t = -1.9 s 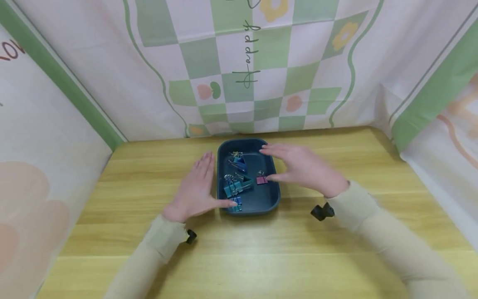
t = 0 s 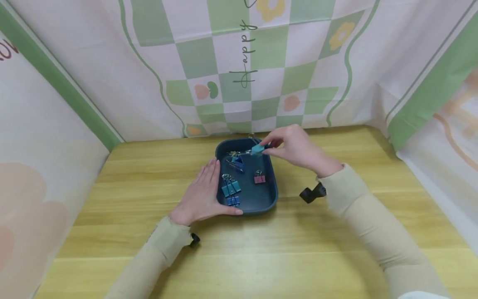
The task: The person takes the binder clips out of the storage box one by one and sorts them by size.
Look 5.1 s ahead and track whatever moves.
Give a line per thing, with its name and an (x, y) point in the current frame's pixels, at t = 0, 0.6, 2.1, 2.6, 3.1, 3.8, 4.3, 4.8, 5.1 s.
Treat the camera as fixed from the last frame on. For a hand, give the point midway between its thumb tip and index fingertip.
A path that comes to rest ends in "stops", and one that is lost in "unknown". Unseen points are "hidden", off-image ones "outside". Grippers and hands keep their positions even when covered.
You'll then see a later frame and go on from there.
large teal binder clip: (257, 149) (283, 128) (288, 150) stops
right hand: (273, 149) (300, 127) (304, 145) (299, 134) (280, 137) (258, 162) (249, 177) (245, 185) (244, 187)

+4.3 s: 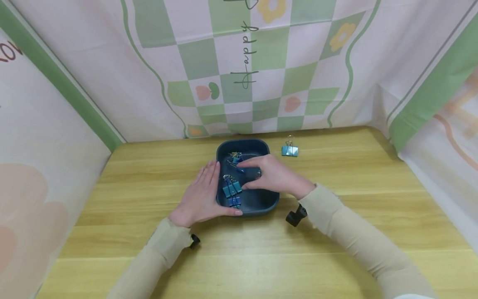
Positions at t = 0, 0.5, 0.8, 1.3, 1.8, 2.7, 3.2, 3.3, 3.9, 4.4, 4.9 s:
large teal binder clip: (232, 189) (232, 189) (232, 189) (231, 189) (231, 190) (234, 180) (245, 164) (250, 161) (276, 145) (302, 133) (315, 144)
right hand: (250, 177) (246, 186) (245, 188) (245, 187) (244, 189) (247, 182) (259, 166) (263, 163) (291, 147) (316, 136) (329, 147)

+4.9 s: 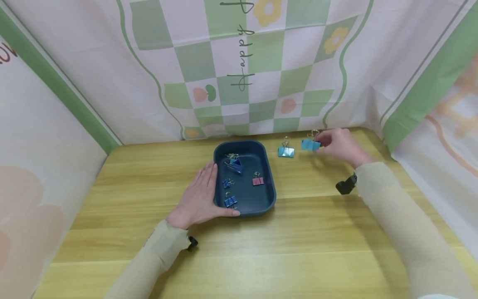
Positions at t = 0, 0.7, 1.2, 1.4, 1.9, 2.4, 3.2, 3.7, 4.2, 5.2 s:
right hand: (324, 147) (325, 154) (326, 147) (326, 138) (307, 126) (272, 139) (247, 157) (246, 161) (245, 164) (249, 156)

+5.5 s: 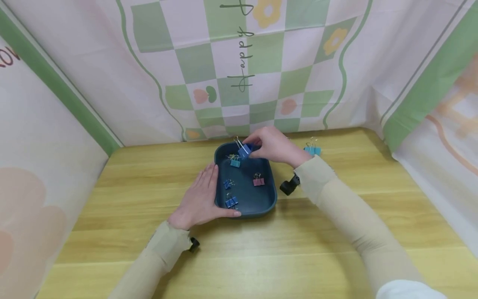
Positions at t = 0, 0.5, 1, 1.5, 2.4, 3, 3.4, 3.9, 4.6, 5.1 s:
large blue binder clip: (244, 151) (262, 145) (286, 136) (313, 134) (335, 143) (335, 151) stops
right hand: (256, 151) (276, 144) (301, 138) (327, 134) (351, 145) (351, 152) (350, 151) (349, 139) (312, 134) (278, 152)

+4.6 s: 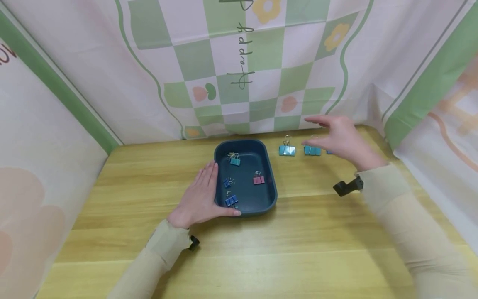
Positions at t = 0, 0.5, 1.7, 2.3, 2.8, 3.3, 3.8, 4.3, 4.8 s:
medium blue binder clip: (232, 200) (232, 200) (232, 200) (232, 201) (233, 201) (236, 188) (246, 174) (265, 155) (283, 143)
right hand: (313, 132) (279, 151) (243, 198) (243, 200) (245, 202) (249, 191) (260, 178) (279, 159) (298, 147)

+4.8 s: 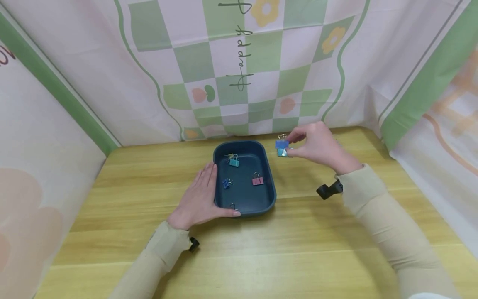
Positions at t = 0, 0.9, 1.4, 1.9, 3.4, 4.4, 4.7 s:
medium blue binder clip: (282, 144) (289, 157) (287, 167) (287, 167) hidden hidden (288, 167)
right hand: (296, 148) (302, 160) (301, 169) (301, 167) (269, 169) (265, 173) (260, 178)

